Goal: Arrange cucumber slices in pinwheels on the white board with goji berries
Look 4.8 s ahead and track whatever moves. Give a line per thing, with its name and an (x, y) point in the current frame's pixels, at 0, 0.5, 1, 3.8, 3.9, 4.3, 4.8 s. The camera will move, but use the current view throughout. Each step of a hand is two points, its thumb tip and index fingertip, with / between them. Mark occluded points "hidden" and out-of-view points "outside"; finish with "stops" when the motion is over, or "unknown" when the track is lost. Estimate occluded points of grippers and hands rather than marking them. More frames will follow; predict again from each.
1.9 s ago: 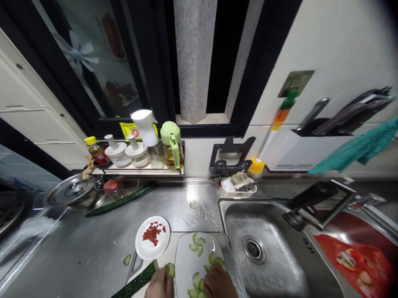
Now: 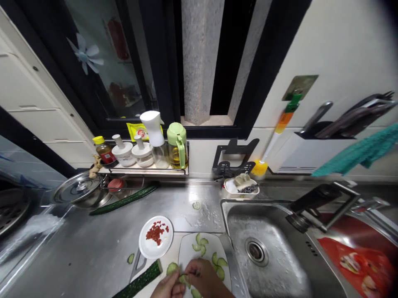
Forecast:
small stack of cucumber slices: (172, 269) hidden hidden hidden (182, 283) (185, 286) (185, 262)
half-moon cucumber slice: (183, 279) (188, 268) hidden (191, 262) stops
left hand: (181, 268)/(180, 276) (186, 265)/(182, 269) (179, 264)/(181, 268) unknown
right hand: (190, 277)/(187, 278) (196, 267)/(192, 269) (194, 258)/(191, 259) (190, 287)/(181, 274) (189, 285)/(182, 279) (192, 287)/(186, 288) (196, 271)/(194, 273)

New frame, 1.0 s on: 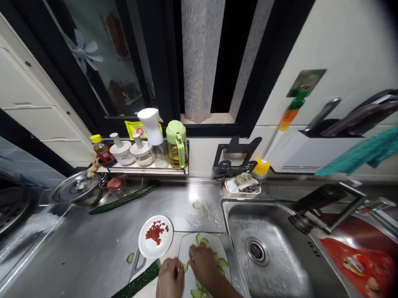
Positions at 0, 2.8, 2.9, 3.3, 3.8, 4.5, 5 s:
small stack of cucumber slices: hidden hidden (181, 283) (185, 286) (185, 262) stops
right hand: (194, 259)/(190, 259) (190, 287)/(181, 275) (188, 286)/(182, 280) (191, 288)/(186, 288) (196, 272)/(193, 273) (197, 266)/(191, 268) (196, 264)/(190, 266)

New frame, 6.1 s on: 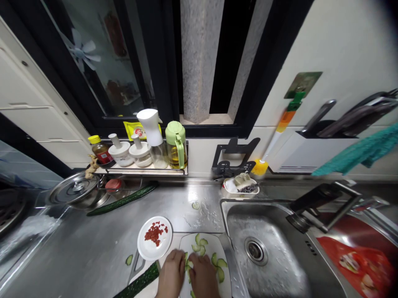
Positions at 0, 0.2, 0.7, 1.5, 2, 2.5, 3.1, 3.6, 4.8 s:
red goji berry: hidden hidden hidden hidden (151, 237) (180, 264) (187, 266) (187, 266) hidden
left hand: (180, 258)/(186, 259) (180, 257)/(186, 259) (181, 258)/(187, 258) (152, 245)/(154, 244) (152, 239)/(154, 241) (176, 260)/(178, 268) (183, 264)/(185, 274) (184, 264)/(186, 271) (184, 264)/(189, 266)

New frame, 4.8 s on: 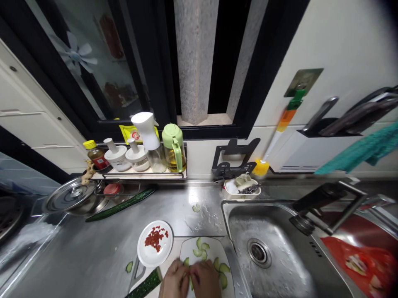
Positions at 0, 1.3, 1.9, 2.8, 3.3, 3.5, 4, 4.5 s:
left hand: (185, 271)/(191, 272) (194, 253)/(200, 251) (196, 250)/(201, 254) (183, 251)/(188, 253) (152, 253)/(155, 255) (154, 252)/(156, 255) (155, 252)/(157, 258) (158, 253)/(158, 261)
right hand: (196, 272)/(192, 277) (204, 251)/(202, 251) (207, 251)/(203, 251) (209, 255)/(206, 257) (208, 272)/(205, 276) stops

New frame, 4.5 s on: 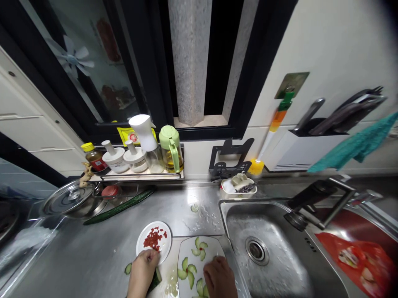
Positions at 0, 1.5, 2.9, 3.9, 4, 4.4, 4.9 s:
left hand: (156, 253)/(157, 261) (212, 272)/(217, 274) (213, 285)/(219, 282) (212, 288)/(221, 276) stops
right hand: (208, 270)/(205, 274) (222, 272)/(219, 274) (221, 263)/(219, 267) (221, 261)/(220, 266) (222, 262)/(221, 266) (223, 266)/(220, 270) (223, 269)/(220, 271)

